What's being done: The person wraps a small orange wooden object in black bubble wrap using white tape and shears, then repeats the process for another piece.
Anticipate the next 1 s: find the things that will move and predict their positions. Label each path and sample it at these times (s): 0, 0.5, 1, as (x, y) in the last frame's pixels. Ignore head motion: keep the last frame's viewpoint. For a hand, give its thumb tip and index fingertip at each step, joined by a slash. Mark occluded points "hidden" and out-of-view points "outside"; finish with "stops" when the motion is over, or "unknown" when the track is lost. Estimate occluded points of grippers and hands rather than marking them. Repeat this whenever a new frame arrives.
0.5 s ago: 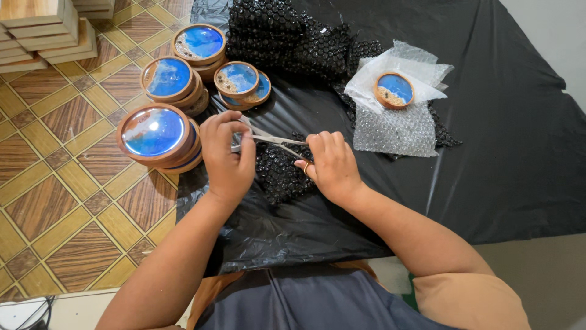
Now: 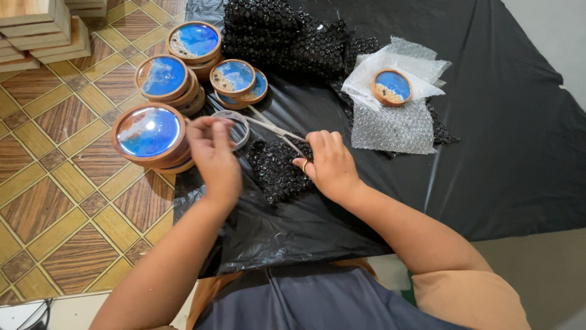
metal shears: (278, 132) (318, 116) (320, 135)
left hand: (216, 123)/(213, 123) (275, 150)/(282, 151) (280, 149)/(283, 153)
right hand: (295, 161)/(311, 142) (319, 150)/(338, 131) (328, 150)/(334, 150)

